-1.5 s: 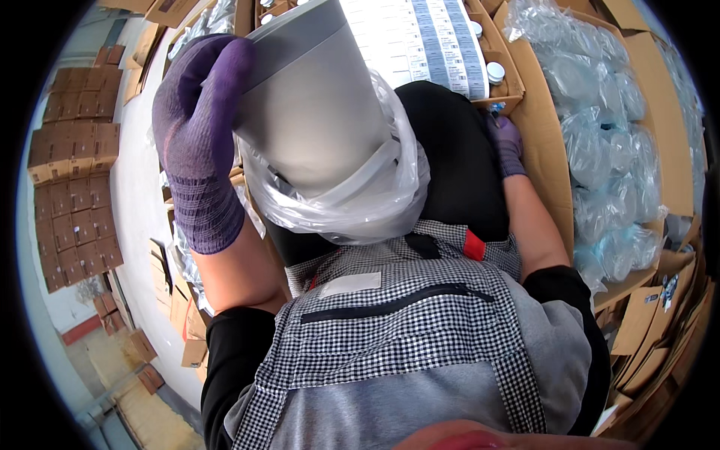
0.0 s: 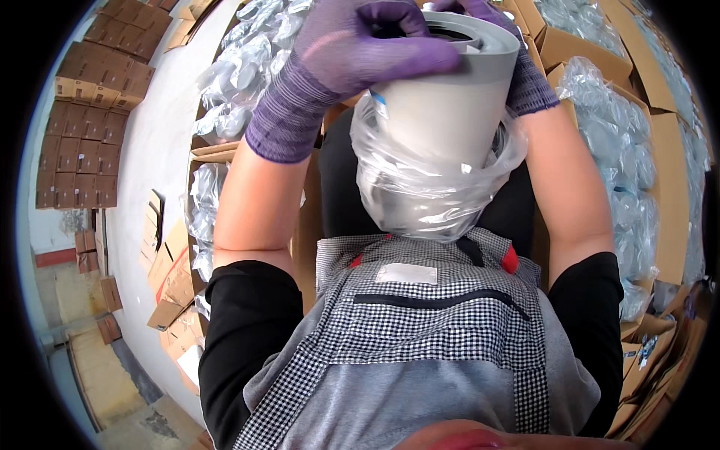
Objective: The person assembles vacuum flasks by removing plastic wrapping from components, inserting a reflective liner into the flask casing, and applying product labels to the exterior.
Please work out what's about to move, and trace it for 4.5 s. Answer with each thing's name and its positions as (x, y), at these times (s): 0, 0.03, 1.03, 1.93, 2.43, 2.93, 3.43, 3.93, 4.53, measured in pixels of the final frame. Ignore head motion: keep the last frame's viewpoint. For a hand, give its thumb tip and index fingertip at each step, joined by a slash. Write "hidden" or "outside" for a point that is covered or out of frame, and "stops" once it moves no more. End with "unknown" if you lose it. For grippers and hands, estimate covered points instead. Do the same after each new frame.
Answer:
gray flask casing in plastic wrap: (436, 126) (437, 124) (427, 134) (432, 134) (413, 129) (405, 104) stops
small blue and white barcode sticker: (379, 105) (390, 107) (451, 117) (555, 139) (535, 158) hidden hidden hidden hidden
white sheet of blue labels: (507, 77) (507, 77) (507, 77) (507, 77) (507, 77) (507, 77) (507, 25) (492, 17) (482, 23)
small metal scraper blade: hidden hidden (520, 148) (600, 161) hidden hidden hidden (498, 15) hidden
left hand: (452, 64)/(421, 44) (468, 51)/(419, 45) (457, 68)/(437, 46) (445, 51)/(429, 36) (428, 59)/(419, 31) (426, 4)/(424, 15) (437, 18)/(445, 15) (456, 18)/(458, 5) (461, 19)/(458, 11)
right hand: outside/(457, 3) (477, 2)/(466, 5) (478, 140)/(492, 118) (555, 150)/(555, 138) (528, 156)/(529, 165) (505, 73)/(503, 69) (486, 26)/(495, 9) (475, 10)/outside (502, 4)/(502, 4)

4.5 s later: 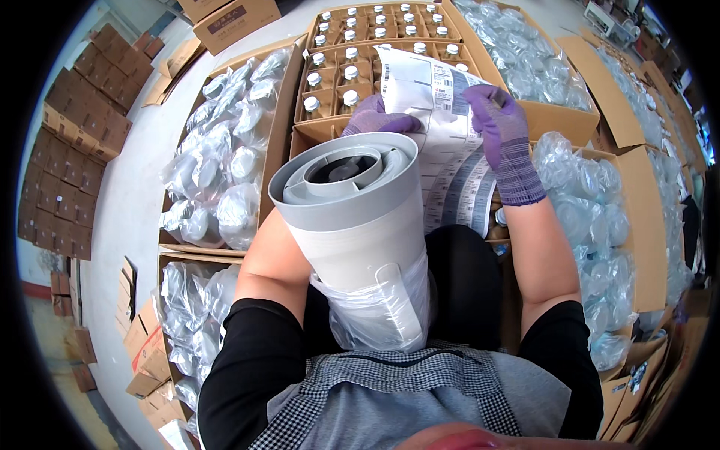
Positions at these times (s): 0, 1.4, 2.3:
gray flask casing in plastic wrap: (362, 242) (363, 277) (375, 274)
white sheet of blue labels: (441, 135) (423, 199) hidden
long blue and white product label: (450, 90) (395, 257) (384, 234)
small metal scraper blade: hidden (478, 239) (456, 221)
left hand: (417, 125)/(415, 110) (387, 281)/(348, 198) (356, 243)/(333, 244)
right hand: (464, 99)/(464, 98) (441, 242)/(432, 165) (411, 217)/(412, 159)

